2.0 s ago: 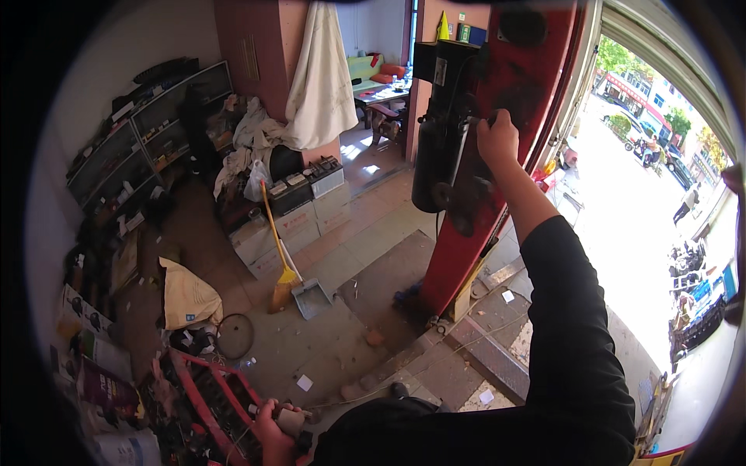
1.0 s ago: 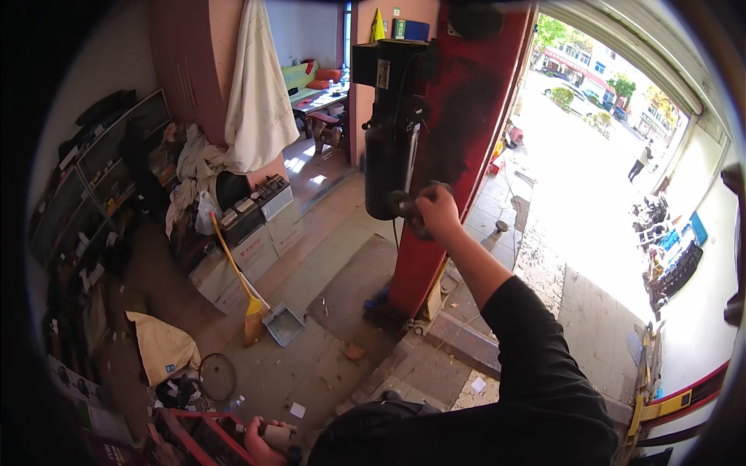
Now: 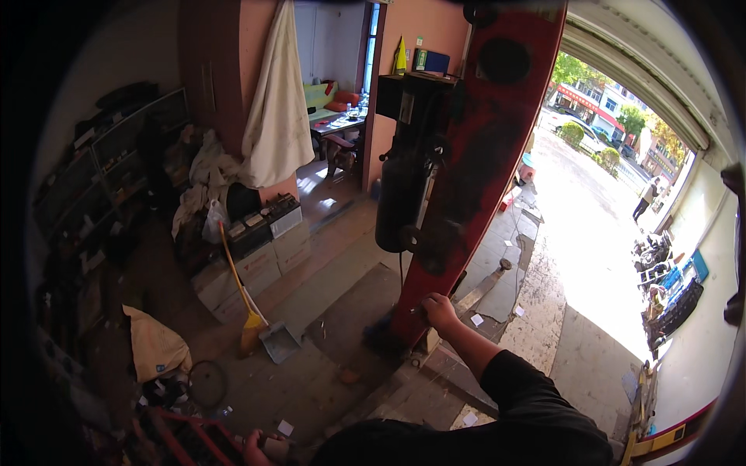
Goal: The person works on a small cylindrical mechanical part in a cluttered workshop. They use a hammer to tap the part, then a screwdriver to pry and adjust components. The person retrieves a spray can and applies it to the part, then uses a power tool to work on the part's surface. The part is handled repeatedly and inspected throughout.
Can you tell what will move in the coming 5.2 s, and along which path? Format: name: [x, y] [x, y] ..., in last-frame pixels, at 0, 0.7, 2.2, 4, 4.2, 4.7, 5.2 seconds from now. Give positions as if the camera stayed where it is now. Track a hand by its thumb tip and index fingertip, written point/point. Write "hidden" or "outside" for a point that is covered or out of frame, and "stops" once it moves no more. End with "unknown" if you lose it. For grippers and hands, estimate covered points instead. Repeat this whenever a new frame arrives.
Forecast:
grey cylindrical metal part: [275, 447] [280, 439] [278, 464] [285, 443] [286, 432] [280, 460] outside
dark ring magnet: [436, 150] [436, 150] [436, 150] [425, 144] [420, 145] [312, 302] outside
small metal bit: [416, 309] [469, 10] [394, 265] hidden hidden hidden outside
left hand: [254, 431]/[258, 432] [257, 421]/[262, 422] [250, 446]/[255, 446] [260, 424]/[266, 426] [265, 412]/[270, 415] [256, 440]/[258, 440] outside
right hand: [423, 296]/[419, 300] [470, 17]/[473, 10] [401, 255]/[402, 258] [417, 161]/[418, 157] [432, 146]/[430, 145] [328, 296]/[336, 283] outside

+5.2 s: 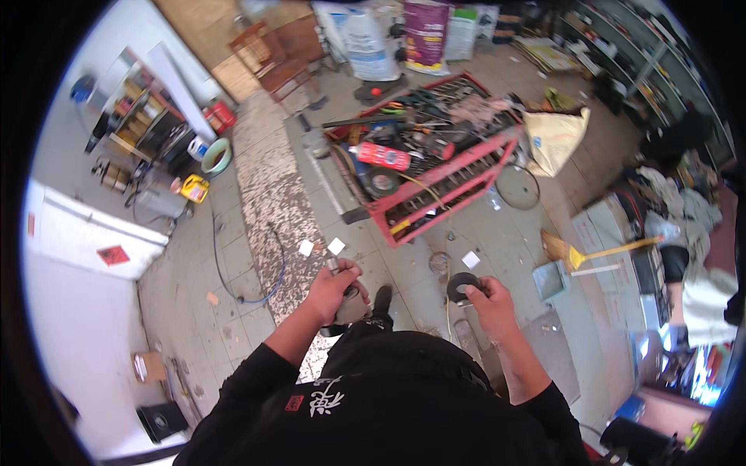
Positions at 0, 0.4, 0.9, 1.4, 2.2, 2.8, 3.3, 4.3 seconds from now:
grey cylindrical metal part: [349, 303] [258, 283] [219, 202] [215, 117] [348, 53] [479, 82] [476, 90] [486, 46]
dark ring magnet: [464, 288] [303, 247] [244, 189] [226, 101] [364, 60] hidden hidden hidden
small metal bit: [464, 303] [297, 256] [236, 186] [258, 84] [352, 94] [404, 88] [411, 76] [567, 107]
left hand: [358, 268]/[360, 272] [257, 252]/[270, 252] [222, 186]/[231, 188] [221, 105]/[227, 107] [362, 51]/[359, 56] [484, 83]/[487, 85] [478, 90]/[481, 94] [499, 52]/[496, 52]
right hand: [468, 288]/[470, 285] [291, 242]/[300, 237] [233, 177]/[240, 176] [257, 81]/[260, 86] [354, 93]/[354, 98] [405, 88]/[404, 90] [411, 76]/[410, 78] [565, 103]/[571, 112]

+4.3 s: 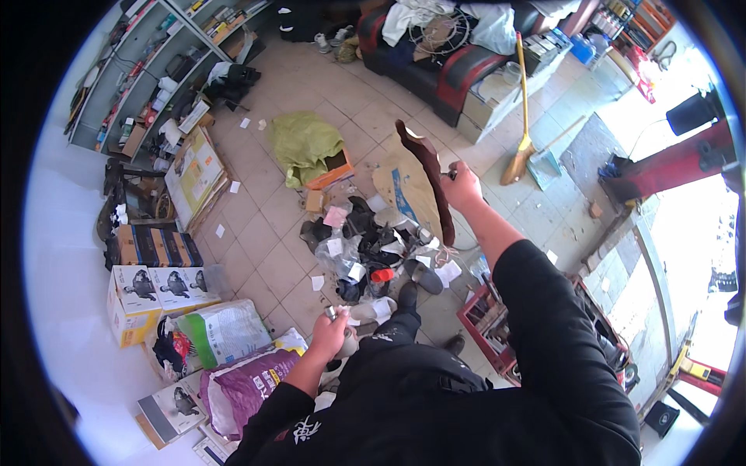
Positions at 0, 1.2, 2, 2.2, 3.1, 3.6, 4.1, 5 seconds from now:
grey cylindrical metal part: [345, 338] [473, 322] [600, 425] [591, 427] [538, 360] [512, 351] [512, 357] [529, 368]
small metal bit: [448, 175] [576, 388] hidden hidden hidden hidden hidden hidden
left hand: [346, 311]/[348, 316] [505, 309]/[497, 310] [625, 415]/[610, 395] [623, 424]/[613, 408] [549, 351]/[542, 354] [518, 358]/[511, 352] [521, 370]/[506, 356] [535, 383]/[517, 370]
right hand: [444, 177]/[454, 168] [574, 386]/[573, 382] [572, 423]/[583, 409] [568, 440]/[584, 406] [547, 408]/[550, 399] [572, 387]/[574, 386] [567, 398]/[569, 396] [549, 406]/[556, 398]

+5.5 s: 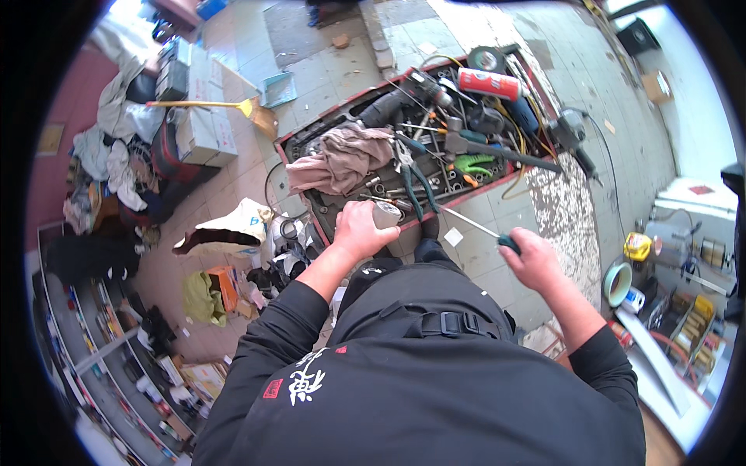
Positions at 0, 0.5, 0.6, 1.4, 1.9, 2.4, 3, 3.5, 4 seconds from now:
long green-handled screwdriver: [484, 230] [443, 246] [444, 246] [437, 247] [428, 254] [428, 258] [436, 245] [435, 249] [435, 243]
right hand: [501, 248]/[511, 241] [462, 268]/[473, 263] [462, 268]/[473, 263] [451, 267]/[463, 263] [435, 275]/[447, 278] [433, 278]/[444, 280] [445, 266]/[459, 264] [446, 270]/[459, 269] [451, 263]/[465, 262]

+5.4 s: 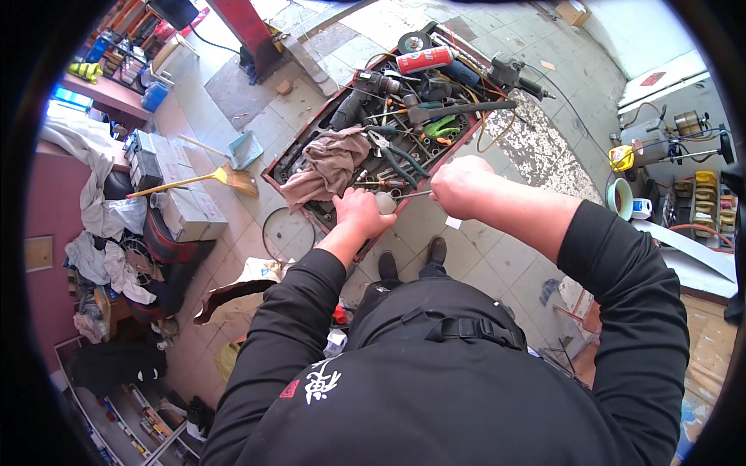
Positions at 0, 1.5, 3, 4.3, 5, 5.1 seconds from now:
grey cylindrical metal part: [384, 203] [375, 206] [362, 221] stops
long green-handled screwdriver: [424, 193] [426, 218] [427, 228] [433, 194] [446, 198] [442, 198]
round grey end cap: hidden hidden hidden [389, 187] [370, 174] [362, 174]
left hand: [390, 220]/[367, 204] [384, 221]/[356, 210] [366, 238]/[352, 208] [367, 231]/[351, 203] [376, 179]/[365, 174] [368, 180]/[359, 176]
right hand: [456, 200]/[452, 196] [442, 232]/[452, 227] [451, 239]/[459, 229] [448, 213]/[458, 211] [459, 227]/[465, 222] [452, 225]/[458, 220]

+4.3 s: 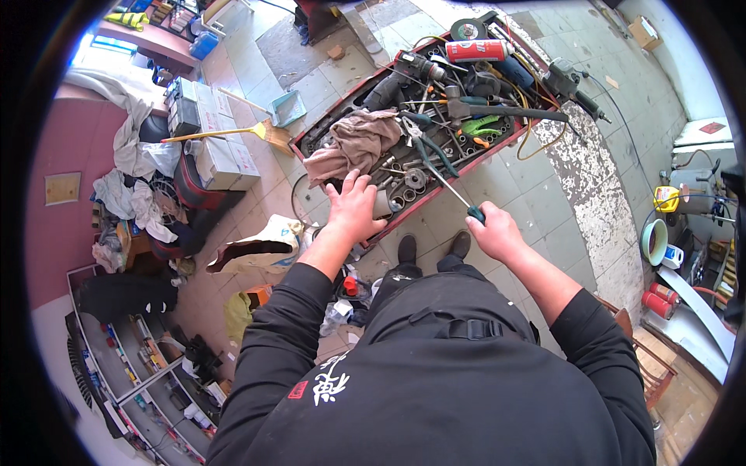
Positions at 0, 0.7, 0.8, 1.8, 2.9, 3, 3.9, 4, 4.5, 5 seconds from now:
long green-handled screwdriver: [458, 196] [472, 202] [467, 201] [412, 174] [368, 186] [368, 190] [412, 437] [418, 448] [421, 460] [387, 431]
round grey end cap: [415, 178] [396, 162] [388, 161] [330, 236] [361, 262] [372, 274] [483, 447] [485, 455] [484, 459] [450, 441]
small shiny metal disc: hidden hidden hidden [395, 201] [380, 231] [388, 238] [461, 428] [469, 439] [469, 450] [434, 423]
left hand: [384, 218]/[374, 187] [402, 168]/[392, 161] [393, 168]/[385, 162] [322, 229]/[328, 226] [383, 247]/[362, 236] [391, 255]/[368, 249] [475, 433]/[465, 452] [478, 440]/[468, 459] [485, 449]/[467, 456] [446, 435]/[434, 434]
right hand: [469, 219]/[481, 218] [478, 236]/[486, 231] [471, 233]/[479, 228] [405, 211]/[407, 204] [397, 228]/[387, 218] [403, 235]/[391, 225] [468, 427]/[451, 428] [472, 437]/[455, 441] [472, 446]/[458, 454] [435, 423]/[424, 422]

